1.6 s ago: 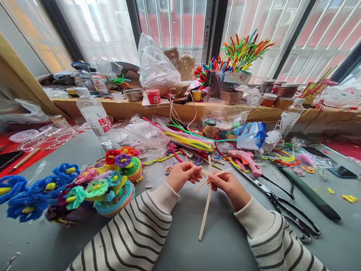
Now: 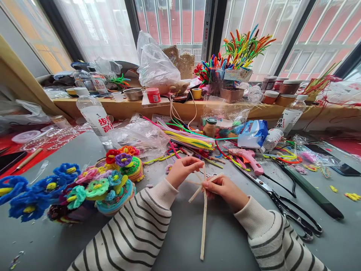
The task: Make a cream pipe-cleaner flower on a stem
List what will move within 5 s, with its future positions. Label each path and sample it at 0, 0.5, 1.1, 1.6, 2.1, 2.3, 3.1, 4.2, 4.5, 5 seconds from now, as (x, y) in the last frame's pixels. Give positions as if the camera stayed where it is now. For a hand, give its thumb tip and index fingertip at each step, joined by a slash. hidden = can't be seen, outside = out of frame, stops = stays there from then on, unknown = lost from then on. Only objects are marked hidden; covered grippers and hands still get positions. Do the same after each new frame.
cream pipe-cleaner flower with long stem: (204, 185) (209, 177) (207, 174) (205, 169) (205, 169) (206, 171) (205, 172) (207, 174) stops
left hand: (204, 164)/(203, 166) (206, 174)/(204, 174) (209, 173)/(208, 178) (205, 167)/(205, 171) (206, 167)/(206, 172) (207, 169)/(207, 174) (207, 169)/(208, 177) (208, 173)/(209, 176) stops
right hand: (204, 183)/(204, 195) (212, 170)/(208, 183) (214, 172)/(212, 173) (217, 170)/(216, 169) (218, 172)/(217, 170) (215, 172)/(217, 173) (215, 177)/(206, 173) (214, 172)/(214, 177) (212, 173)/(213, 178) (215, 171)/(213, 178)

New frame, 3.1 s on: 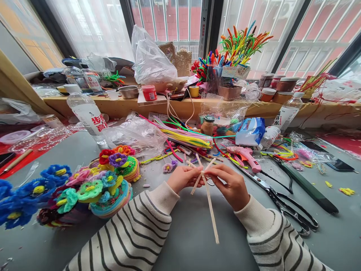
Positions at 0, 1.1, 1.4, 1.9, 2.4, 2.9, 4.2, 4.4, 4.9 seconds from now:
left hand: (205, 168)/(206, 176) (205, 172)/(207, 175) (205, 174)/(206, 175) (206, 173)/(208, 175) (204, 172)/(206, 173) (206, 175)/(208, 176) (204, 173)/(205, 174) (204, 173)/(204, 175) (209, 178)/(205, 179)
right hand: (213, 176)/(204, 173) (211, 171)/(212, 176) (210, 172)/(211, 177) (213, 170)/(211, 177) (216, 168)/(213, 167) (218, 174)/(209, 173) (217, 176)/(208, 173) (215, 178)/(206, 176) (208, 178)/(210, 183)

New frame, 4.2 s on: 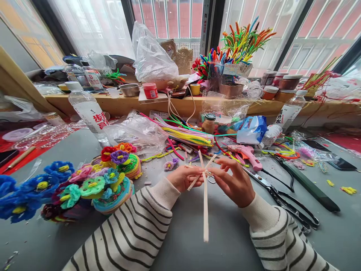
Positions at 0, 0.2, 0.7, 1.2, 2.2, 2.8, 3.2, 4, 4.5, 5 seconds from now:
right hand: (218, 174)/(209, 170) (216, 175)/(208, 173) (209, 176)/(211, 181) (217, 171)/(213, 169) (214, 172)/(214, 180) (211, 176)/(211, 182) (210, 175)/(211, 180) (212, 172)/(206, 176) (210, 171)/(208, 177) (209, 173)/(207, 181)

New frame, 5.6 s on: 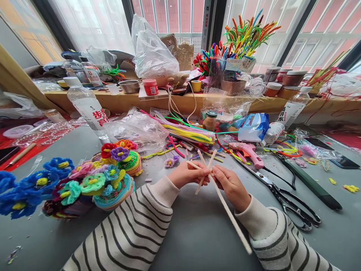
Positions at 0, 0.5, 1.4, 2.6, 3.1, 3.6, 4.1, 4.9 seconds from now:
right hand: (213, 170)/(212, 182) (215, 170)/(213, 181) (214, 170)/(212, 180) (211, 174)/(211, 180) (212, 171)/(212, 179) (212, 171)/(207, 176) (211, 172)/(208, 176) (215, 166)/(211, 167)

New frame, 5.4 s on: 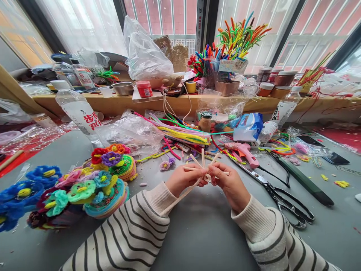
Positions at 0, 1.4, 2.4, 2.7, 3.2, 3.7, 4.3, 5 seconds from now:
cream pipe-cleaner flower with long stem: (206, 173) (206, 175) (201, 165) stops
left hand: (207, 171)/(206, 175) (209, 172)/(209, 176) (202, 164)/(204, 170) (201, 164)/(203, 168) (200, 163)/(201, 167) stops
right hand: (211, 168)/(209, 173) (213, 167)/(212, 170) (206, 169)/(203, 177) (204, 168)/(201, 176) (204, 164)/(201, 175) (205, 165)/(202, 174) (205, 169)/(204, 175) (207, 168)/(202, 174)

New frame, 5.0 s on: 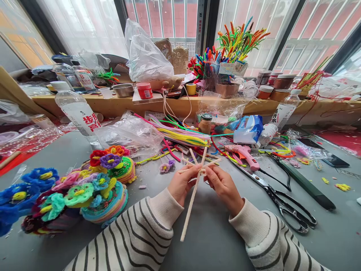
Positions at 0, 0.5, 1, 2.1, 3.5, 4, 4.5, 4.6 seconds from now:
left hand: (200, 166)/(201, 169) (201, 168)/(203, 170) (202, 167)/(206, 172) (207, 173)/(209, 175) (205, 170)/(204, 173) stops
right hand: (207, 171)/(202, 177) (203, 174)/(201, 180) (210, 171)/(206, 172) (219, 166)/(219, 169) (215, 170)/(218, 164) (215, 177)/(206, 171) stops

